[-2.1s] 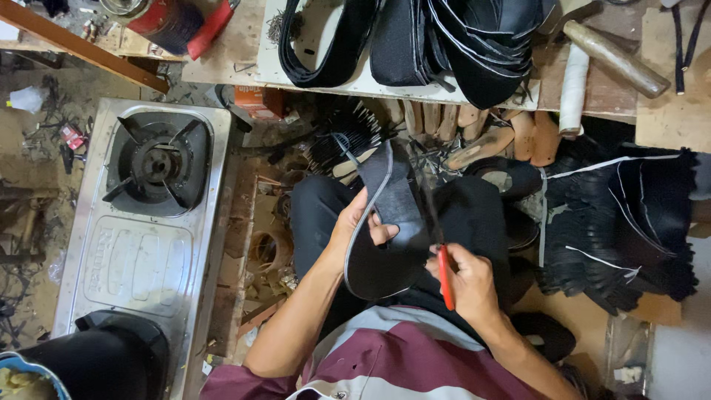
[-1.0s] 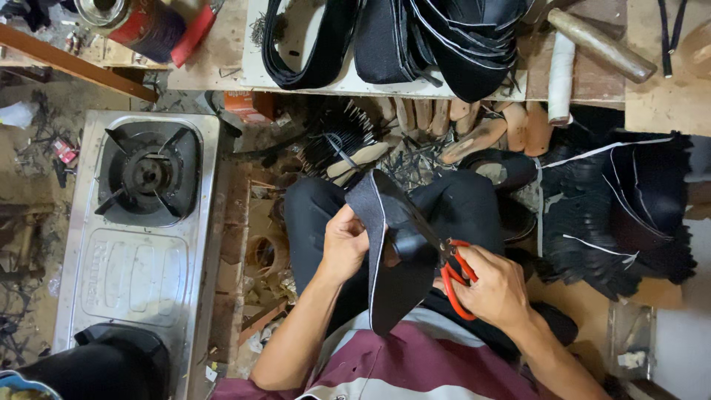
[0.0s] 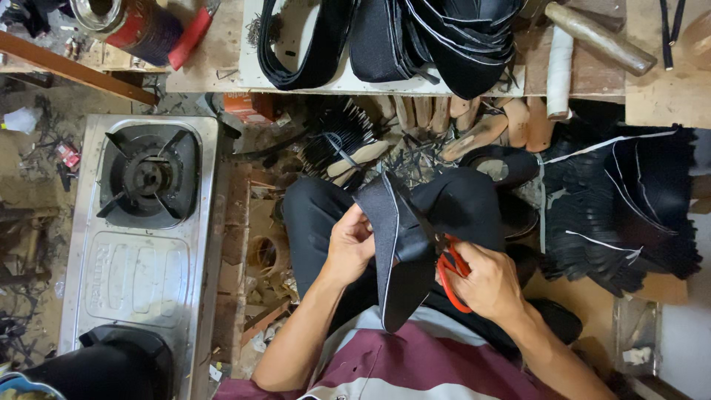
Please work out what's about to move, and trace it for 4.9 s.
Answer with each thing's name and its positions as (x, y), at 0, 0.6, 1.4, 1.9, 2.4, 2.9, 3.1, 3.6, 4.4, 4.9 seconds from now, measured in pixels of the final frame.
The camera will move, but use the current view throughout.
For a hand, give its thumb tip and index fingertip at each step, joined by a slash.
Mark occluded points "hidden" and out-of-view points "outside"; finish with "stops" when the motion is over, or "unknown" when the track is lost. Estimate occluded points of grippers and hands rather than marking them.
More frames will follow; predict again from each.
red-handled scissors: (440, 247) (441, 246) (448, 211) (458, 204) (447, 246) (646, 232) (557, 230) (442, 222) (453, 247) (465, 265)
black shoe upper: (398, 249) (391, 245) (405, 249) (400, 190) (374, 198) (535, 189) (515, 209) (488, 221) (480, 227) (478, 227)
left hand: (391, 234)/(386, 203) (388, 234)/(381, 194) (412, 244)/(413, 205) (421, 238)/(417, 205) (428, 251)/(424, 202) (420, 238)/(433, 218) (438, 221)/(448, 204) (412, 230)/(422, 219) (403, 243)/(413, 231) (402, 239)/(411, 227)
right hand: (438, 267)/(448, 257) (439, 265)/(445, 256) (427, 244)/(445, 232) (446, 233)/(444, 222) (446, 241)/(431, 232) (562, 262)/(577, 242) (515, 243)/(532, 230) (432, 208)/(456, 193) (450, 221)/(461, 226) (457, 245)/(462, 254)

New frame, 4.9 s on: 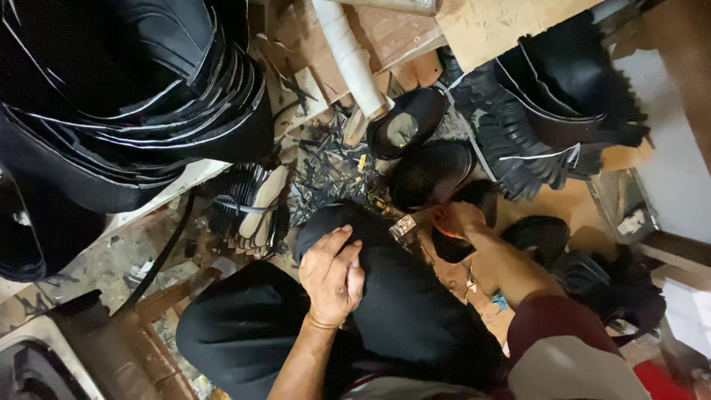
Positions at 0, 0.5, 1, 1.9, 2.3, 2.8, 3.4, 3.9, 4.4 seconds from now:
red-handled scissors: (441, 217) (445, 216) (395, 201) (577, 122) (574, 125) (433, 239) (426, 244) (433, 240) (420, 230)
black shoe upper: (431, 174) (431, 174) (435, 171) (480, 155) (470, 157) (460, 207) (456, 210) (470, 207) (459, 204)
left hand: (355, 257)/(356, 243) (352, 255)/(355, 241) (349, 258)/(352, 245) (453, 221)/(457, 186) (432, 236)/(432, 195) (364, 231)/(371, 221) (355, 246)/(365, 235) (353, 253)/(360, 244) (398, 243)/(404, 226)
right hand: (422, 204)/(433, 206) (428, 206)/(437, 203) (380, 188)/(391, 175) (533, 110)/(541, 109) (524, 120)/(544, 112) (428, 215)/(427, 213) (414, 224)/(421, 219) (420, 230)/(445, 218) (414, 222)/(422, 199)

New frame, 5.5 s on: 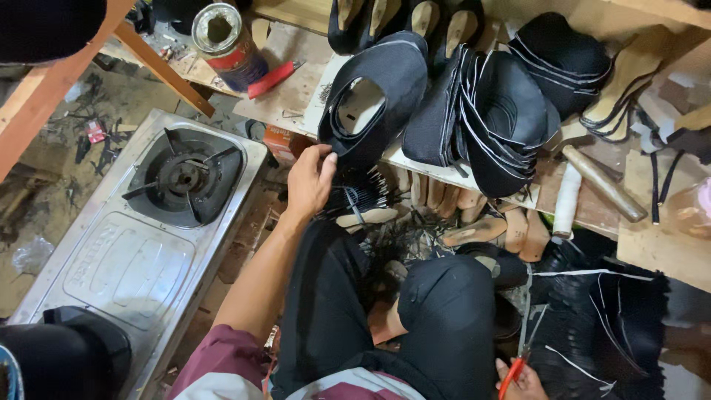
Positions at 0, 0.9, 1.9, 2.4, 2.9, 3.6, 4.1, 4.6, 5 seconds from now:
red-handled scissors: (522, 356) (444, 283) (450, 321) (456, 320) (418, 321) (410, 317) (409, 327) (432, 295) (436, 304)
black shoe upper: (373, 98) (376, 304) (385, 267) (364, 271) (386, 265) (386, 271) (398, 269) (399, 293) (385, 306)
left hand: (337, 152)/(331, 139) (384, 287)/(392, 268) (366, 289)/(378, 229) (370, 266)/(383, 226) (371, 289)/(365, 230) (373, 298)/(369, 236) (378, 302)/(374, 239) (386, 283)/(390, 265) (379, 294)/(379, 255)
right hand: (489, 341)/(510, 342) (402, 300)/(422, 295) (457, 352)/(474, 315) (463, 354)/(478, 314) (412, 340)/(432, 316) (395, 339)/(415, 320) (401, 341)/(402, 336) (406, 321)/(413, 315) (416, 330)/(430, 322)

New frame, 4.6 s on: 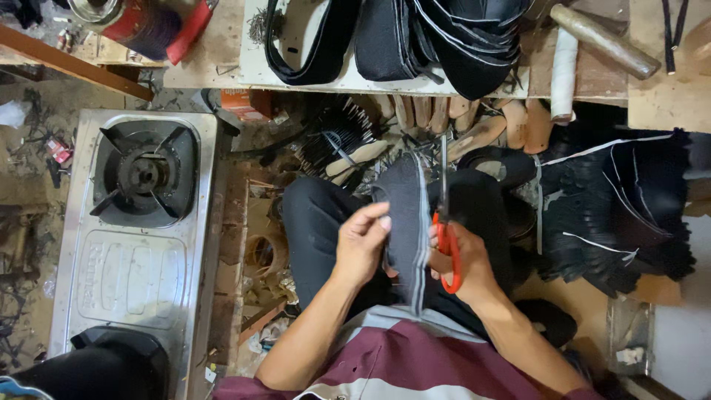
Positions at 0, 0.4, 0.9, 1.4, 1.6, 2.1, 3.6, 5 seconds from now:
red-handled scissors: (443, 217) (449, 225) (446, 252) (436, 247) (439, 250) (437, 247) (390, 252) (530, 225)
black shoe upper: (404, 228) (394, 244) (372, 239) (362, 241) (363, 241) (377, 248) (403, 169) (505, 225)
left hand: (394, 219)/(394, 199) (391, 231)/(380, 193) (379, 227)/(362, 186) (379, 231)/(363, 187) (380, 232)/(363, 190) (386, 236)/(375, 196) (385, 228)/(381, 197) (440, 238)/(444, 227)
right hand: (423, 249)/(429, 241) (435, 254)/(447, 243) (437, 284)/(455, 250) (429, 278)/(446, 245) (431, 278)/(445, 249) (429, 272)/(444, 245) (416, 258)/(415, 242) (498, 219)/(510, 214)

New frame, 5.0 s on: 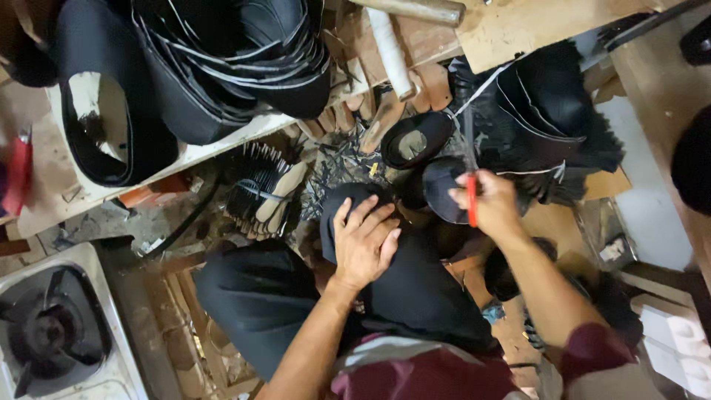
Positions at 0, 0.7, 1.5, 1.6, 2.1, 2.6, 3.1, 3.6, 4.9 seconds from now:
red-handled scissors: (471, 176) (382, 178) hidden hidden hidden (498, 183) (386, 198) (406, 216) (407, 230)
black shoe upper: (447, 189) (421, 141) stops
black shoe upper: (111, 94) (111, 94) (111, 94) (111, 94) (111, 94) (182, 248) (342, 272) (297, 301) (319, 263)
left hand: (396, 229)/(394, 217) (384, 273)/(387, 259) (428, 230)/(428, 218) (426, 219)/(424, 204) (205, 164)/(169, 137) (254, 180)/(237, 164) (344, 234)/(343, 214) (339, 249)/(307, 203) (334, 237)/(291, 190)
right hand: (440, 184)/(450, 173) (374, 165)/(382, 151) (403, 206)/(411, 207) (414, 214)/(423, 213) (432, 211)/(439, 205) (463, 179)/(471, 168) (374, 231)/(378, 211) (411, 248)/(411, 218) (412, 260)/(412, 220)

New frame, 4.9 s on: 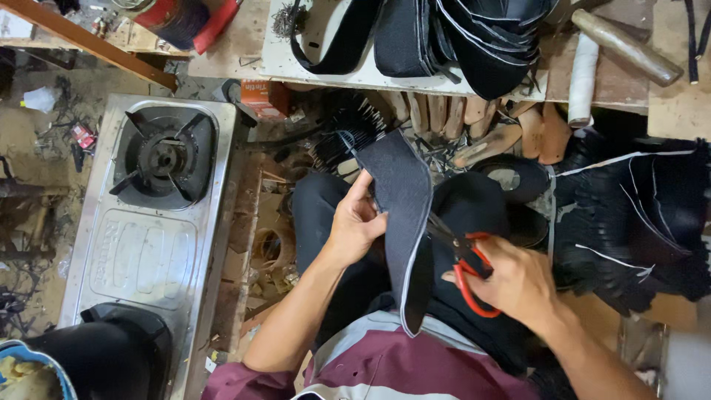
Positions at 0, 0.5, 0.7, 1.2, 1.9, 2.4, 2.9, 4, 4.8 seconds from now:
red-handled scissors: (461, 248) (438, 246) (437, 245) (434, 250) (456, 230) (449, 260) (441, 256) (443, 253) (477, 191)
black shoe upper: (402, 222) (407, 215) (405, 216) (403, 230) (402, 272) (383, 264) (371, 268) (368, 242) (391, 258)
left hand: (394, 217)/(380, 159) (400, 230)/(383, 174) (399, 228)/(381, 172) (400, 233)/(387, 175) (393, 230)/(394, 213) (391, 229)/(388, 199) (384, 237)/(378, 200) (380, 234)/(376, 188) (400, 258)/(411, 210)
right hand: (451, 276)/(470, 242) (440, 256)/(442, 239) (438, 256)/(442, 245) (432, 262)/(436, 259) (435, 256)/(450, 242) (438, 291)/(459, 255) (429, 286)/(452, 252) (437, 279)/(453, 257) (437, 227)/(455, 200)

